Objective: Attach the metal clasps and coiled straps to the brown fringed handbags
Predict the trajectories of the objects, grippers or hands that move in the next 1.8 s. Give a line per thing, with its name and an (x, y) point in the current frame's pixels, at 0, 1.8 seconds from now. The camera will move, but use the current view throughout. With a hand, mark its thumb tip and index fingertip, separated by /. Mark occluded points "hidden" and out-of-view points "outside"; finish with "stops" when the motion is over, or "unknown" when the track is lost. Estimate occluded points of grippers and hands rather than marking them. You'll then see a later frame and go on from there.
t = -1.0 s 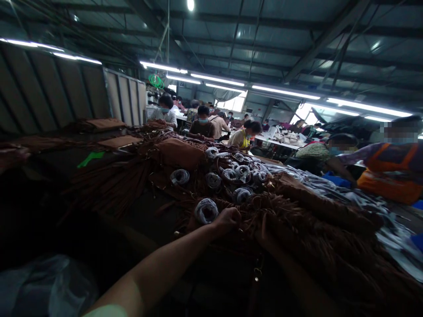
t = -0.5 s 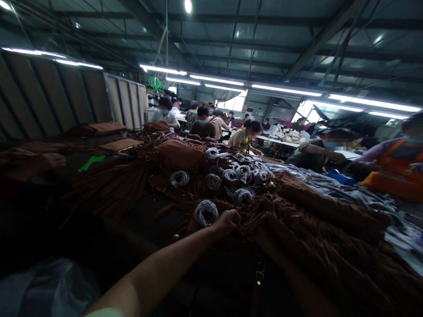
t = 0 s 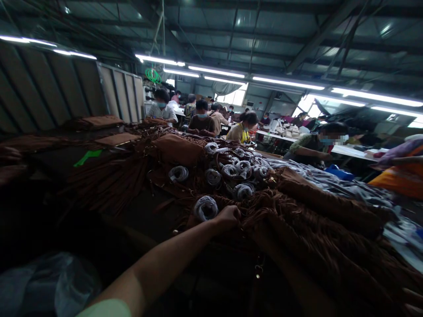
right hand: (245, 219)/(245, 212) (246, 224)/(244, 224)

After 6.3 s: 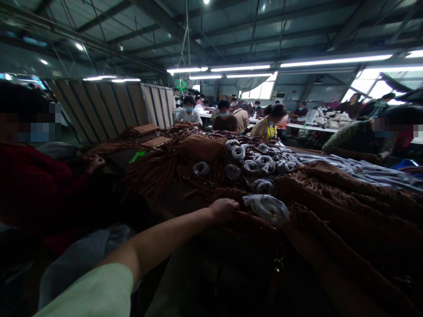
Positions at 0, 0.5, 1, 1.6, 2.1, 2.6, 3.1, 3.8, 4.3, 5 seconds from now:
brown fringed handbag: (252, 225) (252, 213) (246, 211) (239, 209) (237, 210) (233, 209) (235, 209) stops
left hand: (233, 214)/(236, 213) (239, 200)/(244, 197) (236, 209)/(239, 204) (228, 214)/(223, 218) (222, 223)/(217, 224) (202, 205)/(205, 204) (202, 206)/(204, 204) (244, 243)/(246, 237) (247, 238)/(246, 233) (243, 241)/(243, 235)

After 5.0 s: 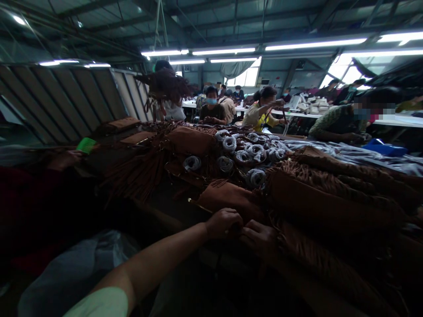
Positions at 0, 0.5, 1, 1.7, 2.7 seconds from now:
right hand: (242, 235)/(241, 234) (246, 234)/(243, 239) (250, 229)/(248, 232) (248, 227)/(249, 218) (248, 227)/(243, 222)

